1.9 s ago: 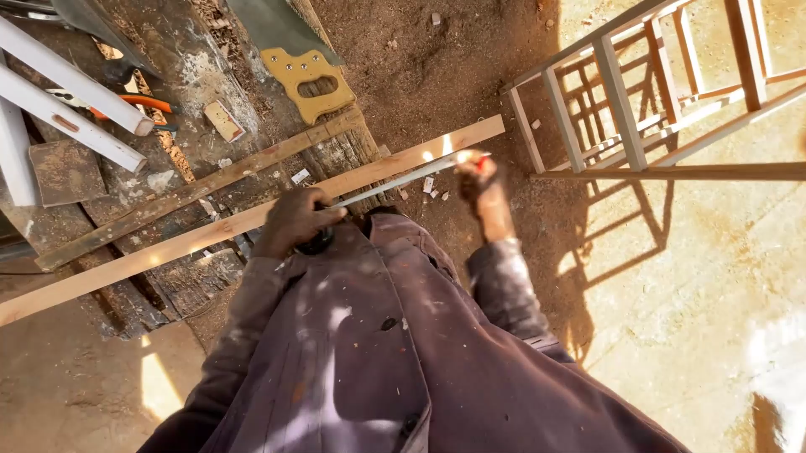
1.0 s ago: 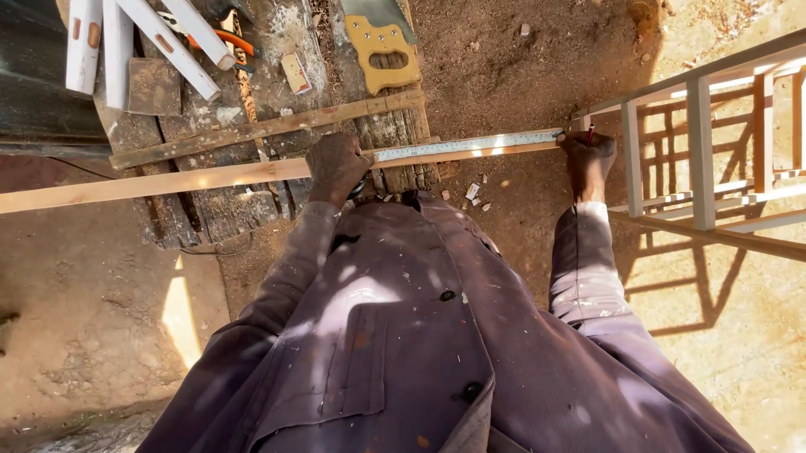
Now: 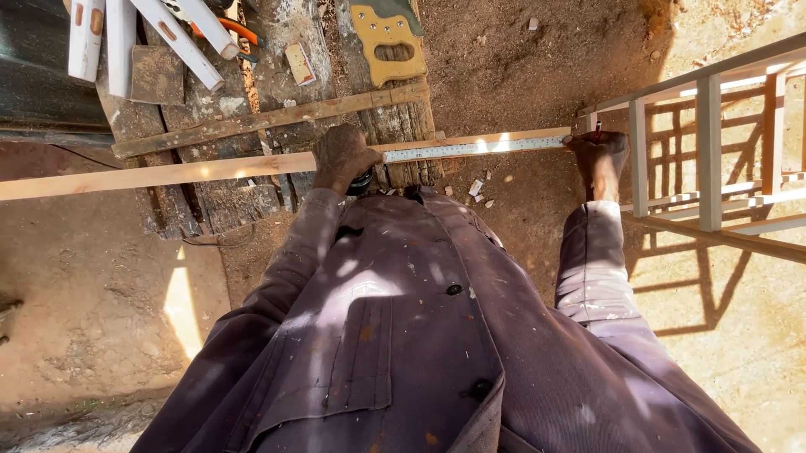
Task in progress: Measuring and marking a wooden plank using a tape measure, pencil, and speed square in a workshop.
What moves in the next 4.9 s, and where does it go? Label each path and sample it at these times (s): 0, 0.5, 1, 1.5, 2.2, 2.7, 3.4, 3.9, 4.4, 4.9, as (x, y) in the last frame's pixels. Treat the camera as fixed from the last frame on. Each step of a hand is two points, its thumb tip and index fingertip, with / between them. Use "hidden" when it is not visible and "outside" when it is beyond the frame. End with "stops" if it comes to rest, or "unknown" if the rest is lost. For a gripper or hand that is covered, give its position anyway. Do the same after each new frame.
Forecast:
black and yellow tape measure: (359, 182) (362, 178) (360, 176) (362, 177) (362, 173) (358, 174) (358, 177) (358, 177) (354, 207) (244, 214)
red pencil: (598, 128) (599, 133) (594, 129) (464, 150) (457, 146) (550, 155) (593, 143) (595, 142) (613, 154) (467, 160)
long pale wooden plank: (287, 164) (289, 161) (289, 162) (290, 160) (290, 162) (288, 161) (287, 160) (286, 159) (266, 171) (266, 171)
left hand: (377, 155)/(359, 161) (381, 151)/(361, 158) (392, 142)/(361, 153) (388, 140)/(360, 151) (389, 135)/(367, 153) (384, 152)/(361, 152) (380, 146)/(358, 153) (380, 150)/(356, 152) (383, 180)/(358, 191) (278, 192)/(264, 189)
right hand: (569, 141)/(569, 138) (572, 140)/(570, 142) (597, 112)/(547, 123) (439, 140)/(435, 152) (430, 144)/(434, 148) (538, 138)/(521, 162) (568, 138)/(564, 141) (566, 137)/(565, 144) (581, 151)/(583, 159) (439, 161)/(444, 164)

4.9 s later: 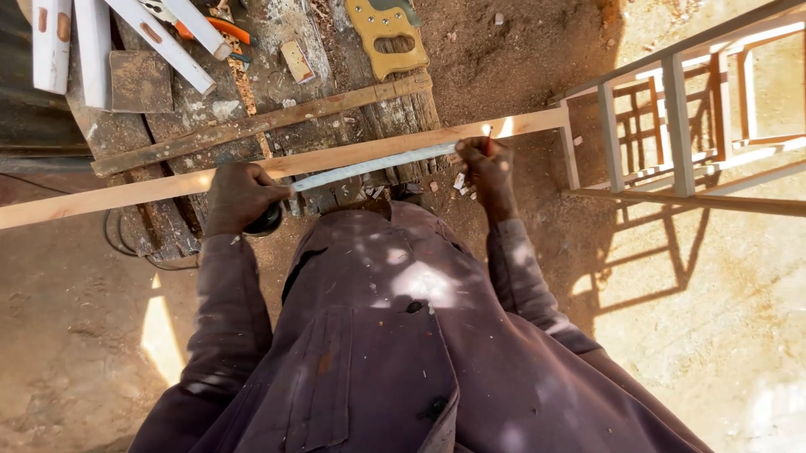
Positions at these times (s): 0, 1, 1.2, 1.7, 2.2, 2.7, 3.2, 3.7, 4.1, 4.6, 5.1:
black and yellow tape measure: (263, 218) (216, 209) (214, 207) (211, 205) (217, 203) (203, 203) (212, 204) (205, 202) (194, 203) (191, 206) (183, 207)
red pencil: (487, 141) (430, 148) (431, 145) (426, 141) (426, 139) (423, 137) (424, 137) (425, 137) (426, 137) (432, 140) (429, 146)
left hand: (293, 192)/(277, 192) (236, 182)/(222, 182) (235, 181)/(224, 181) (234, 181)/(223, 181) (233, 175)/(211, 180) (217, 171)/(180, 183) (231, 177)/(202, 176) (227, 177)/(199, 164) (213, 178)/(184, 178) (215, 183)/(187, 175) (207, 180)/(178, 184)
right hand: (460, 145)/(463, 147) (405, 146)/(406, 147) (406, 145)/(406, 147) (402, 142)/(402, 144) (403, 145)/(403, 145) (401, 145)/(401, 144) (399, 144)/(400, 148) stops

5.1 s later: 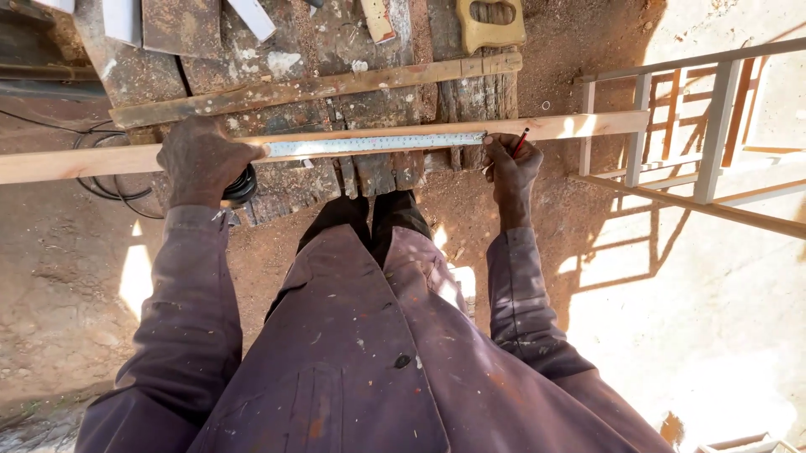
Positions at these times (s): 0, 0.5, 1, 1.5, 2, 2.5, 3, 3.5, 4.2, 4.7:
black and yellow tape measure: (239, 185) (236, 183) (240, 184) (246, 178) (248, 179) (249, 179) (251, 181) (286, 204) (270, 71) (258, 68)
red pencil: (519, 143) (521, 138) (529, 133) (336, 110) (295, 125) (297, 125) (306, 120) (462, 183) (478, 167) outside
left hand: (264, 154)/(228, 154) (263, 148)/(216, 159) (258, 142)/(227, 147) (262, 149)/(231, 142) (252, 147)/(227, 144) (251, 150)/(229, 147) (253, 147)/(224, 147) (305, 167)/(308, 170) (241, 49)/(220, 69) (337, 78)/(328, 86)
right hand: (488, 137)/(489, 143) (486, 134)/(486, 143) (502, 129)/(496, 132) (313, 118)/(305, 136) (277, 131)/(267, 136) (278, 129)/(267, 137) (281, 125)/(272, 134) (435, 184)/(428, 182) (456, 162)/(448, 166) outside/(502, 7)

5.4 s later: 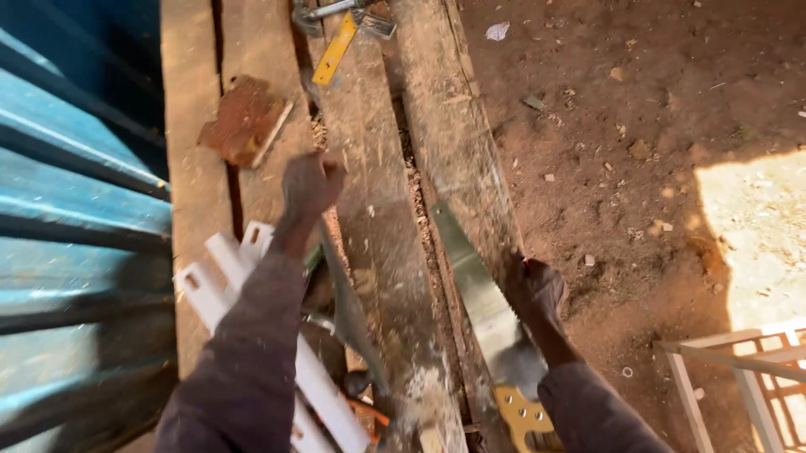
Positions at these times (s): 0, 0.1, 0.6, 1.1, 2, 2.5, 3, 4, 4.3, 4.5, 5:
red pencil: (524, 260) (526, 261) (525, 267) (530, 266) outside outside outside outside outside outside outside
yellow-bladed try square: (338, 45) (338, 45) (339, 140) (340, 239) outside outside outside outside outside stops
left hand: (338, 165)/(337, 176) (335, 120)/(332, 109) unknown
right hand: (516, 251)/(517, 286) (517, 253)/(520, 289) (521, 261)/(524, 289) (523, 261)/(526, 293) outside outside outside outside outside outside outside

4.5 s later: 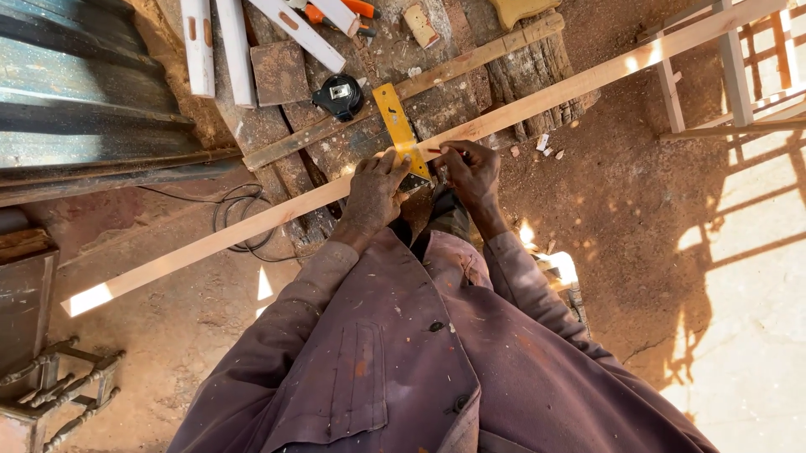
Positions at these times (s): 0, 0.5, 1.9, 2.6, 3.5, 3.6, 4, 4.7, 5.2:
red pencil: (441, 151) (431, 148) (687, 141) (689, 134) (639, 104) (667, 114) (650, 170) (646, 160) (609, 191)
yellow-bladed try square: (403, 135) (403, 135) (565, 70) (595, 58) (589, 55) (590, 59) (581, 66) (434, 66) (429, 64)
long pale wooden plank: (375, 174) (377, 174) (390, 154) (390, 154) (390, 154) (390, 154) (390, 154) (390, 154) (381, 165)
left hand: (412, 195)/(412, 160) (410, 195)/(411, 159) (562, 136)/(571, 95) (594, 121)/(600, 82) (592, 121)/(594, 81) (593, 119)/(595, 84) (583, 124)/(576, 100) (459, 117)/(439, 104) (441, 116)/(428, 106)
right hand: (446, 146)/(441, 146) (440, 151)/(431, 147) (684, 140)/(674, 146) (689, 133)/(681, 140) (651, 95)/(639, 106) (669, 119)/(664, 130) (650, 172)/(641, 168) (661, 155)/(651, 157) (617, 187)/(610, 187)

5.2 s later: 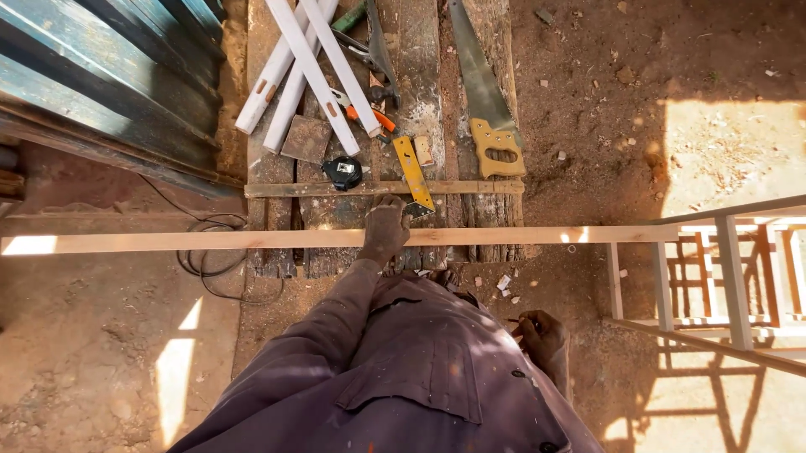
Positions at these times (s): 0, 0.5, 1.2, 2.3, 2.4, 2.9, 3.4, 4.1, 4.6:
black and yellow tape measure: (344, 171) (344, 171) (346, 165) (353, 256) (359, 264) (418, 284) (430, 306) (301, 294) (235, 303)
red pencil: (519, 321) (506, 325) (492, 335) (489, 294) (488, 283) (455, 267) (475, 285) (470, 283) (400, 336)
left hand: (409, 213)/(403, 203) (373, 215)/(370, 213) (362, 174)/(334, 163) (348, 230)/(359, 228) (358, 241)/(366, 238) (431, 273)/(446, 250) (448, 303)/(452, 296) (330, 285)/(322, 284) (264, 296)/(254, 302)
right hand: (525, 319)/(521, 319) (505, 326)/(505, 322) (493, 324)/(494, 323) (485, 290)/(477, 302) (481, 284)/(475, 296) (426, 263)/(426, 277) (450, 294)/(453, 285) (447, 287)/(450, 282) (374, 333)/(384, 329)

